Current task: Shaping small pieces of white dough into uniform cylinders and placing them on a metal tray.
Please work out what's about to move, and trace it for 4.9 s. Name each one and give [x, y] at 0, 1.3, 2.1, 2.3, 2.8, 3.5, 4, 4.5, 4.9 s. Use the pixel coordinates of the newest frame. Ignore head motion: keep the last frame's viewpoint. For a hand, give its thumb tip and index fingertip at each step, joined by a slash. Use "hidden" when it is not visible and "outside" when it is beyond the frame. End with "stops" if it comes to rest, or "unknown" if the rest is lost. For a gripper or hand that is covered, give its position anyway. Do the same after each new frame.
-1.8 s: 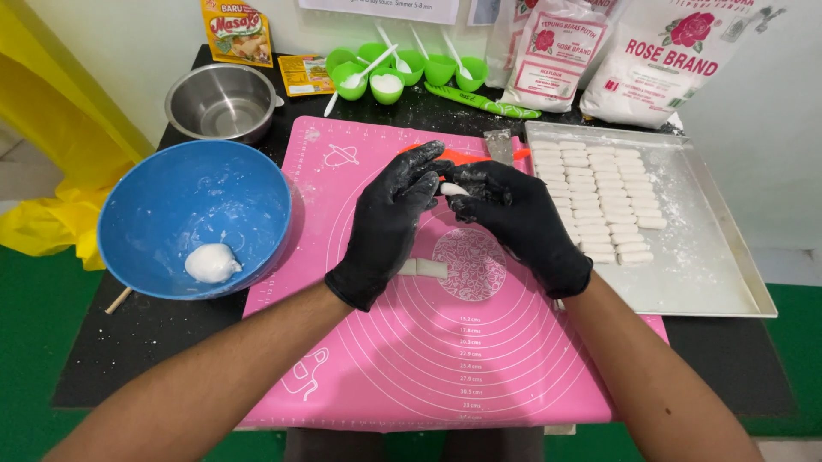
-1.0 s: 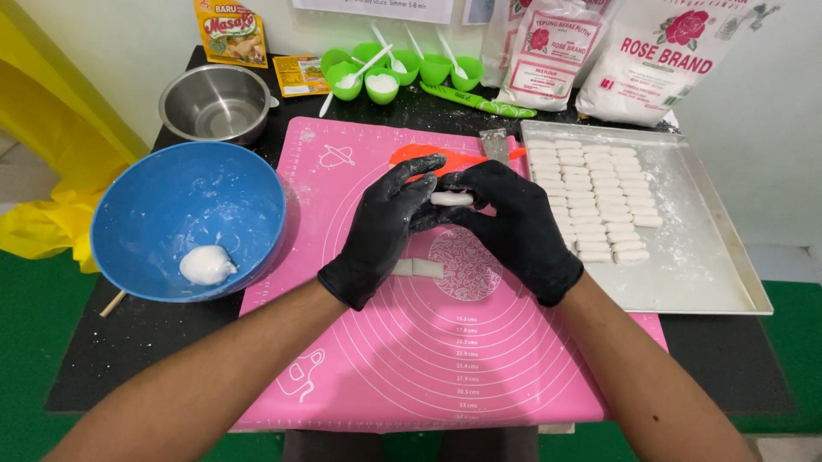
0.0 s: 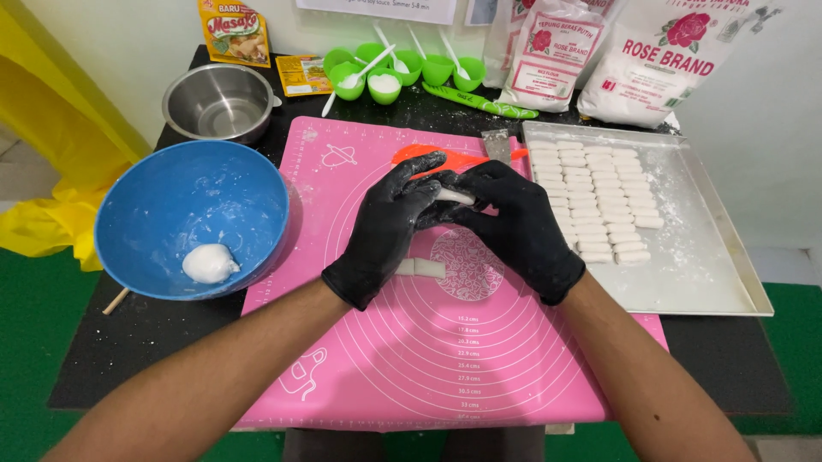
small white dough piece: [455, 196] [462, 196] [634, 207] [654, 223] [654, 231] [649, 232] hidden hidden hidden
metal scraper with wooden handle: [503, 178] [503, 178] [503, 178] [503, 178] [503, 178] [503, 178] [503, 178] [485, 192] [457, 170]
left hand: [438, 183]/[439, 157] [442, 190]/[437, 158] [433, 188]/[443, 160] [429, 187]/[442, 158] [432, 188]/[444, 161] [435, 187]/[447, 165] [431, 184]/[445, 160] [421, 172]/[427, 146] [414, 165]/[423, 149]
right hand: [442, 214]/[448, 183] [448, 209]/[452, 178] [626, 219]/[631, 203] [647, 238]/[650, 218] [651, 241]/[645, 221] [657, 239]/[657, 227] [580, 234]/[569, 217] [516, 221]/[490, 193] [495, 174]/[484, 138]

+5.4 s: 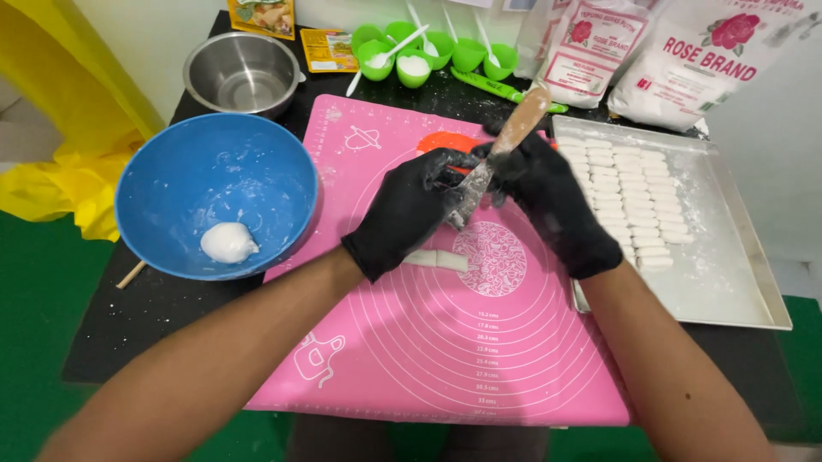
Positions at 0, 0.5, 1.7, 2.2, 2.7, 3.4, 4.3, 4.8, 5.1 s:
metal scraper with wooden handle: [495, 157] [502, 160] [475, 176] [498, 161] [508, 160] [468, 185] [468, 187] [467, 192] [467, 195]
left hand: [474, 199]/[474, 172] [446, 184]/[458, 180] [444, 181]/[454, 154] [446, 185]/[455, 156] [453, 183]/[459, 155] [459, 181]/[459, 157] [455, 186]/[459, 158] stops
right hand: [491, 164]/[494, 129] [465, 178]/[489, 181] [455, 197]/[466, 191] [480, 183]/[482, 167] [480, 174]/[495, 170] [445, 205]/[459, 194] [437, 210]/[451, 202] [440, 219]/[456, 219] [443, 225]/[458, 222]

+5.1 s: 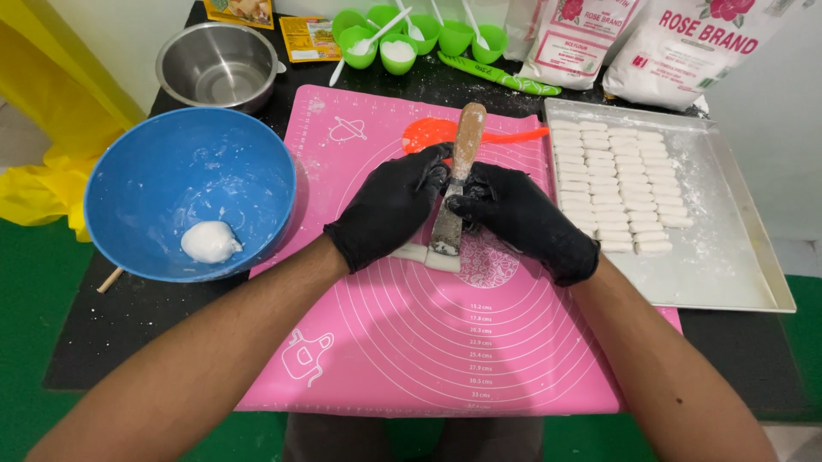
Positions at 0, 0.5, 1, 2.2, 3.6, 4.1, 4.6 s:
small white dough piece: [443, 262] [443, 269] [449, 299] [487, 208] [454, 146] [450, 146] [447, 144]
metal scraper with wooden handle: [459, 180] [459, 188] [452, 216] [518, 141] [521, 165] [533, 167] [535, 168]
left hand: [445, 176]/[450, 146] [448, 173]/[453, 144] [445, 177]/[451, 155] [450, 173]/[458, 149] [456, 151]/[444, 121] [459, 151]/[456, 116] [451, 150]/[451, 111]
right hand: [436, 212]/[451, 209] [442, 220]/[452, 214] [453, 237]/[452, 223] [500, 184]/[506, 169] [476, 159]/[484, 138] [482, 159]/[492, 142] [489, 160]/[495, 142]

